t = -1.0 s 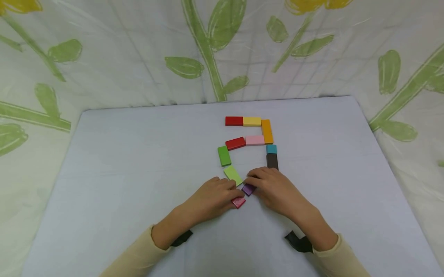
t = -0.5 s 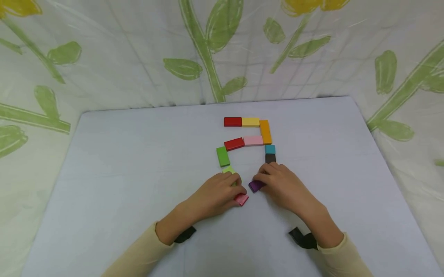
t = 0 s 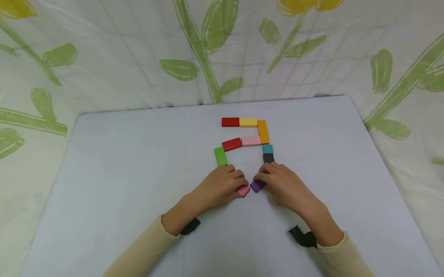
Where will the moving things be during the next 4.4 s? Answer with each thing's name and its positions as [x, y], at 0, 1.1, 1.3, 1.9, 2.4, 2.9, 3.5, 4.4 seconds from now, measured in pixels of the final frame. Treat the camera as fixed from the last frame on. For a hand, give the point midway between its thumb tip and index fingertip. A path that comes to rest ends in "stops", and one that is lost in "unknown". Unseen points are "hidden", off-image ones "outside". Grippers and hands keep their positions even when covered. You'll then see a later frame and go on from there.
left hand: [241, 191] [245, 189] [244, 189] [232, 165] [233, 168] [232, 166] [233, 164] [217, 164]
right hand: [258, 185] [258, 183] [256, 184] [261, 178] [262, 174] [261, 173] [262, 173] [274, 197]

